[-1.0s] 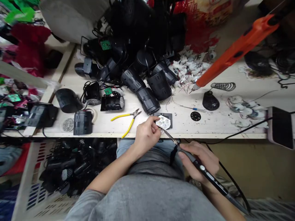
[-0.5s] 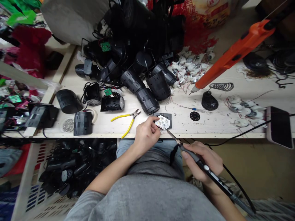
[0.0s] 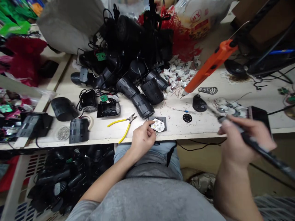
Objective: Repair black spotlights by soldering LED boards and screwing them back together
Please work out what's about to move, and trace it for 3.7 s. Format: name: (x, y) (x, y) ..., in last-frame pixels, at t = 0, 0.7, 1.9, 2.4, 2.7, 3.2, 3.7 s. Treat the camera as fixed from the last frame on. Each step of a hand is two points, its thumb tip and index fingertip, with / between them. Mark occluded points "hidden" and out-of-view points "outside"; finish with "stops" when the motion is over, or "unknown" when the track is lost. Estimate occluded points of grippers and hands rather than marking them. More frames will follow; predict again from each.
black soldering iron: (247, 138) (239, 94) (230, 103) stops
orange electric screwdriver: (210, 66) (210, 66) (210, 66) (210, 66) (210, 66) (209, 65) (213, 108)
black perforated disc: (187, 118) (187, 118) (187, 118) (187, 118) (188, 116) (150, 122) (146, 128)
left hand: (152, 133)/(155, 123) (110, 123)/(108, 122) (182, 119)/(185, 114) (182, 119)/(186, 113) (187, 124)/(187, 113) (155, 127)/(151, 113) (151, 136)/(147, 121)
right hand: (222, 121)/(228, 117) (219, 89)/(223, 90) (196, 112)/(197, 108) (193, 114)/(196, 111) (192, 112)/(198, 109) (183, 81)/(203, 66) (185, 104)/(192, 101)

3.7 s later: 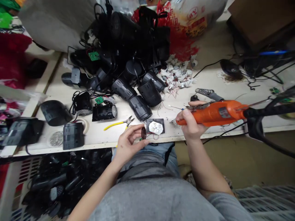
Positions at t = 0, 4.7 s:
black perforated disc: (144, 133) (169, 115)
left hand: (149, 141)/(144, 125) (179, 119)/(168, 113)
right hand: (184, 109)/(191, 105) (233, 146)/(277, 133)

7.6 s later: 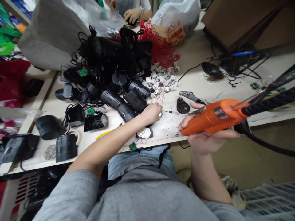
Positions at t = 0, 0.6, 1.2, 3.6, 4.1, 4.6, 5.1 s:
orange electric screwdriver: (213, 118) (207, 118) (201, 117) hidden hidden hidden (150, 122)
black perforated disc: (160, 114) (162, 117) (152, 122) (146, 133) stops
left hand: (157, 118)/(158, 111) (157, 116)/(160, 113) (148, 124)/(149, 126) (147, 137)/(147, 127) stops
right hand: (232, 136)/(191, 107) (225, 133)/(190, 106) (204, 132)/(180, 108) unknown

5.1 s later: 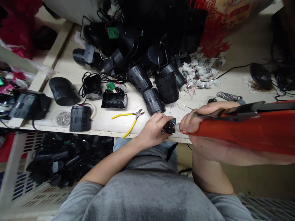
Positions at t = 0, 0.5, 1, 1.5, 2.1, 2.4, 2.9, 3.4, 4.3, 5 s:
orange electric screwdriver: (242, 128) (249, 127) (259, 125) (271, 123) (236, 73) (226, 75) (213, 89) (218, 96) (249, 117) (279, 128)
left hand: (169, 131)/(173, 120) (171, 133)/(172, 122) (175, 133)/(172, 121) (175, 132)/(171, 121) (179, 128)/(168, 123) (182, 129)/(168, 124) (179, 128)/(168, 125) (176, 131)/(167, 124) (171, 132)/(173, 118) (175, 133)/(172, 126)
right hand: (268, 149)/(206, 112) (294, 159)/(214, 110) unknown

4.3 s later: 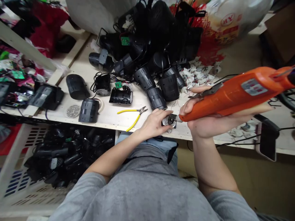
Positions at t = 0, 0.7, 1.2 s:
orange electric screwdriver: (233, 96) (253, 101) (244, 98)
left hand: (172, 126)/(174, 114) (176, 126)/(173, 120) (175, 125)/(170, 121)
right hand: (287, 100)/(200, 95) outside/(209, 93) (285, 115)/(201, 91)

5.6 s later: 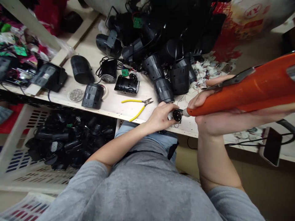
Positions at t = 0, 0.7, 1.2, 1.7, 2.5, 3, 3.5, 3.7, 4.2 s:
orange electric screwdriver: (247, 91) (248, 88) (257, 89) (267, 57) stops
white wired LED board: (173, 116) (173, 116) (173, 117) (176, 115) (172, 113) (179, 109) (178, 110) (173, 112) (167, 111)
black spotlight half shell: (127, 85) (127, 85) (127, 85) (127, 85) (128, 85) (144, 104) (152, 112) (149, 111) (139, 107)
left hand: (176, 121)/(182, 110) (176, 120)/(177, 110) (179, 123)/(178, 110) (167, 118)/(167, 108) (123, 92)/(129, 76) (142, 113)/(140, 96) (145, 119)/(145, 105) (137, 120)/(142, 103) (123, 110)/(127, 99)
right hand: outside/(220, 85) outside/(214, 85) outside/(245, 60) (241, 93)/(249, 85) (174, 121)/(177, 119) (180, 118)/(179, 115) (182, 118)/(182, 117) (179, 119)/(179, 119) (173, 119)/(173, 119)

